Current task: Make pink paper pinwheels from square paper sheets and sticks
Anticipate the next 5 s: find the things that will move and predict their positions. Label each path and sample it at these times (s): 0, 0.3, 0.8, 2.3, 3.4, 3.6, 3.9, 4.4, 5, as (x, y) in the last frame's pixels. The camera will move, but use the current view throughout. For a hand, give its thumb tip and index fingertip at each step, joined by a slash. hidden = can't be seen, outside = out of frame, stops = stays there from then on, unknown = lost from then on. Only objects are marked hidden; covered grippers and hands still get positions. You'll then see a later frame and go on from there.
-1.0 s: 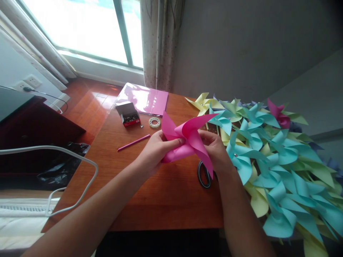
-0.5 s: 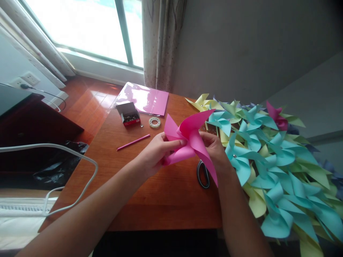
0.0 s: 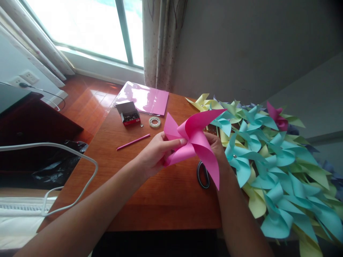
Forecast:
pink paper pinwheel: (189, 141) (181, 134) (180, 133) (182, 131) (185, 138) (185, 139) (189, 137) (207, 130) (218, 139)
pink stick: (133, 142) (133, 142) (133, 142) (133, 142) (133, 142) (133, 142) (133, 142) (146, 138) (165, 132)
left hand: (189, 142)/(183, 144) (183, 135)/(178, 131) (184, 136)/(178, 137) (186, 136)/(179, 133) (188, 145)/(186, 133) (188, 146)/(188, 134) (192, 145)/(190, 133) (153, 132)/(151, 131) (169, 133)/(168, 133)
right hand: (191, 143)/(189, 140) (199, 134)/(200, 131) (188, 139)/(186, 141) (199, 133)/(200, 138) (190, 145)/(189, 139) (190, 145)/(189, 139) (193, 142)/(192, 136) (210, 131)/(211, 124) (221, 139)/(219, 136)

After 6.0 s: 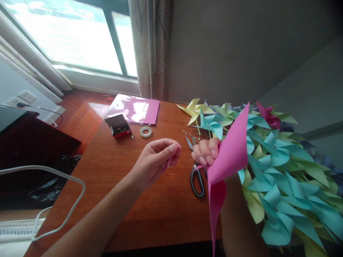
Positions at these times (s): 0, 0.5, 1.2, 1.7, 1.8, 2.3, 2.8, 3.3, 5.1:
pink paper pinwheel: (221, 164) (220, 164) (216, 166) (215, 166) (215, 166) (214, 167) (188, 176) (188, 183) hidden
pink stick: (173, 155) (170, 156) (170, 156) (170, 157) (170, 157) (172, 160) (171, 155) (174, 152) (182, 159)
left hand: (180, 146)/(180, 152) (176, 144)/(177, 150) (176, 144)/(180, 146) (176, 144)/(179, 147) (176, 144)/(180, 148) (180, 147)/(181, 153) (179, 149)/(179, 153) (178, 145)/(179, 151) (182, 159)/(181, 163)
right hand: (237, 162)/(216, 161) (238, 153)/(216, 160) (240, 145)/(214, 162) (228, 159)/(213, 162) (216, 166)/(212, 162) (222, 163)/(210, 161) (191, 174)/(182, 171) (188, 173)/(181, 171) unknown

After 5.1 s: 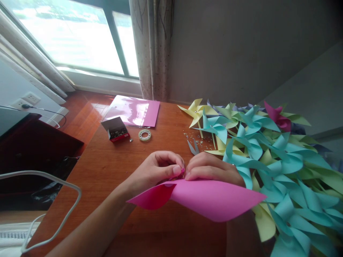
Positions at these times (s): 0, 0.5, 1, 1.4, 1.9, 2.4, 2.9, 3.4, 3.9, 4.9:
pink paper pinwheel: hidden (191, 197) (191, 195) (192, 199) (192, 199) (191, 196) (191, 196) (188, 203) (189, 204) (175, 166)
pink stick: (182, 172) (183, 174) (182, 176) (184, 179) (182, 180) (182, 178) (181, 179) (180, 181) (181, 182) hidden
left hand: (183, 170)/(181, 173) (183, 173)/(183, 175) (183, 175)/(183, 175) (185, 181)/(182, 179) (184, 182)/(181, 181) (184, 183)/(181, 179) (185, 179)/(182, 178) (183, 186)/(181, 182) (183, 186)/(180, 182) (181, 166)/(184, 160)

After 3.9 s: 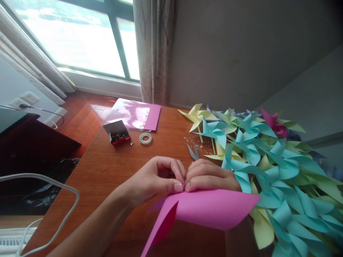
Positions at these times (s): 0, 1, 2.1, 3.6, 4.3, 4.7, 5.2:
pink paper pinwheel: (191, 209) (177, 170) (190, 157) (181, 135) (172, 126) (187, 123) (185, 120)
pink stick: (184, 187) hidden hidden hidden (176, 160) (180, 155) (185, 149)
silver thumbtack: hidden hidden hidden (181, 135) (184, 128) (185, 124) (181, 125)
left hand: (186, 191)/(183, 187) (184, 171)/(186, 165) (189, 178)/(190, 172) (178, 154)/(178, 155) (174, 152)/(174, 151) (166, 147)/(161, 136) (174, 155)/(177, 149)
right hand: (197, 196)/(183, 194) (187, 173)/(187, 159) (195, 156)/(199, 147) (223, 141)/(208, 143) (176, 162)/(172, 164) (185, 156)/(181, 160) (184, 154)/(180, 157)

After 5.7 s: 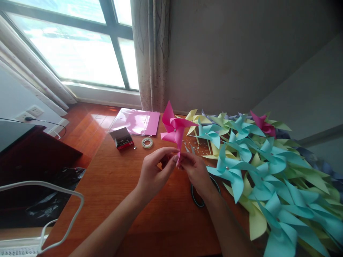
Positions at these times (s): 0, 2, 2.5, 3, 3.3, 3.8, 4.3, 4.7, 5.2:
pink paper pinwheel: (176, 128) hidden hidden (224, 162) (245, 166) (310, 147) (292, 141) stops
left hand: (179, 158)/(180, 153) (166, 145)/(164, 150) (169, 148)/(167, 152) (174, 150)/(170, 153) (176, 151)/(171, 153) (175, 153)/(170, 152) (174, 152)/(169, 153) (181, 154)/(176, 157) (178, 159)/(178, 162)

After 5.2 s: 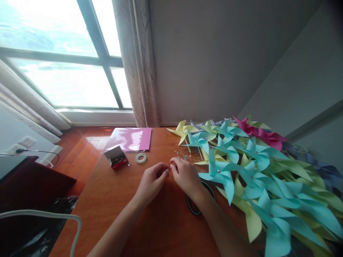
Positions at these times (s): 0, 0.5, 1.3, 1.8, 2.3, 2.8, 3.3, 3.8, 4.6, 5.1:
pink square paper sheet: hidden hidden hidden hidden (149, 136) (180, 165) (202, 189) (185, 189) (135, 228) hidden
left hand: (170, 170)/(171, 172) (168, 173)/(170, 176) (149, 149)/(150, 149) (147, 147)/(148, 149) (156, 143)/(155, 146) (187, 194)/(192, 190) (141, 215)/(143, 202) (123, 215)/(124, 205) (111, 220)/(104, 198) unknown
right hand: (174, 165)/(170, 166) (173, 173)/(169, 176) (169, 176)/(166, 177) (169, 176)/(165, 178) (168, 172)/(165, 170) (188, 165)/(187, 167) (210, 191)/(206, 182) (195, 188)/(190, 182) (160, 207)/(157, 201) (173, 206)/(169, 198)

